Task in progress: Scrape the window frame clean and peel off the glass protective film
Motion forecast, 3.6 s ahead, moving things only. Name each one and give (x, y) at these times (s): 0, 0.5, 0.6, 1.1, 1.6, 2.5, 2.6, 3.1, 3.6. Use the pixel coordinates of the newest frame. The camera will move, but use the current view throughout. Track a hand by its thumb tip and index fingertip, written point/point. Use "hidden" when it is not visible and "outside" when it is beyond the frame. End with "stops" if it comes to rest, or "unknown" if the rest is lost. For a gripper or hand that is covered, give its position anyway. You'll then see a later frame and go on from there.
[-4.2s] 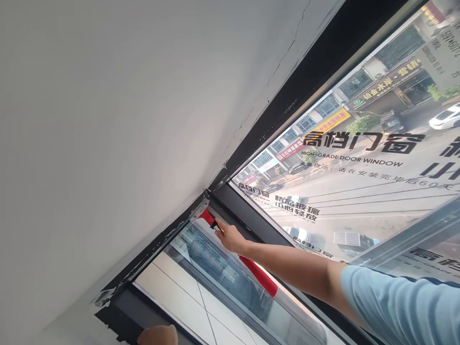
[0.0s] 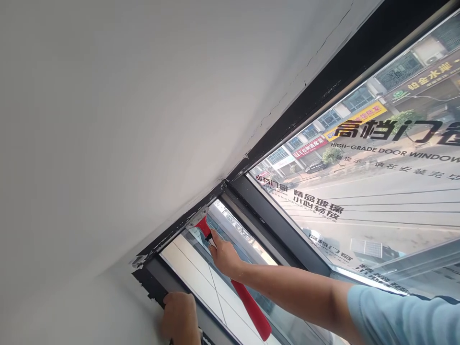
red long-handled scraper: (236, 285) (234, 287) (233, 286) (232, 286) (229, 290) (234, 287) (232, 286) (228, 290) (233, 284)

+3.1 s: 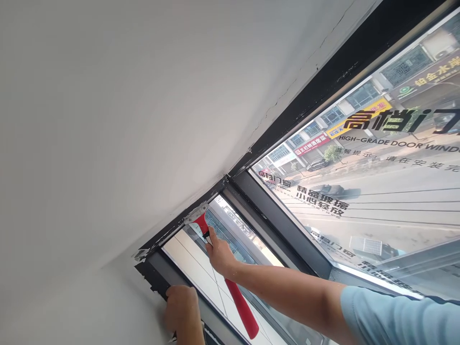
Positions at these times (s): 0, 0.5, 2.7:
red long-handled scraper: (230, 284) (235, 279) (271, 285)
bunch of dark peeled film strips: (203, 327) (203, 327) (214, 300)
left hand: (177, 293)/(170, 298) (176, 294)/(170, 298) (196, 248)/(200, 256)
right hand: (208, 245)/(210, 226) (209, 243)/(210, 225) (232, 263)/(225, 245)

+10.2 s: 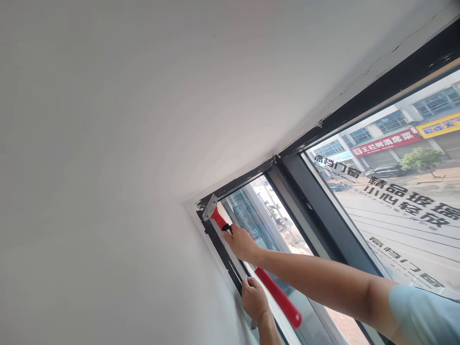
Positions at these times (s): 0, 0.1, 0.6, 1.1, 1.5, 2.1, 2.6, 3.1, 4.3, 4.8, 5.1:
red long-handled scraper: (259, 273) (268, 267) (267, 258) (257, 268) (256, 272) (254, 273) (255, 271) (254, 269) (253, 266) (254, 264) (257, 264)
right hand: (225, 232)/(229, 237) (232, 233)/(232, 235) (230, 230)/(222, 216) (228, 234)/(220, 220) (228, 237)/(220, 221) (227, 236)/(219, 221) (226, 234)/(219, 218) (226, 233)/(218, 218) (222, 229)/(216, 212) stops

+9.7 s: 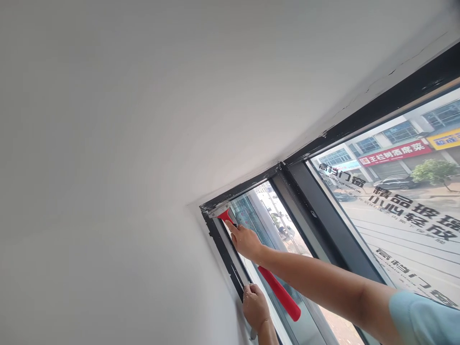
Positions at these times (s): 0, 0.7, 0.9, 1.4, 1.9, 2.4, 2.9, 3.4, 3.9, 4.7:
red long-handled scraper: (262, 270) (263, 274) (267, 267) (269, 213) (266, 207) (265, 204) (263, 206) (265, 210) (260, 211) (259, 203)
right hand: (232, 233)/(226, 220) (232, 235)/(228, 220) (235, 234)/(231, 218) (242, 225)/(226, 221) (238, 223)/(226, 219) (240, 219)/(226, 218) (237, 219)/(224, 218) (238, 224)/(225, 220) (235, 223)/(222, 220) (231, 218)/(219, 216)

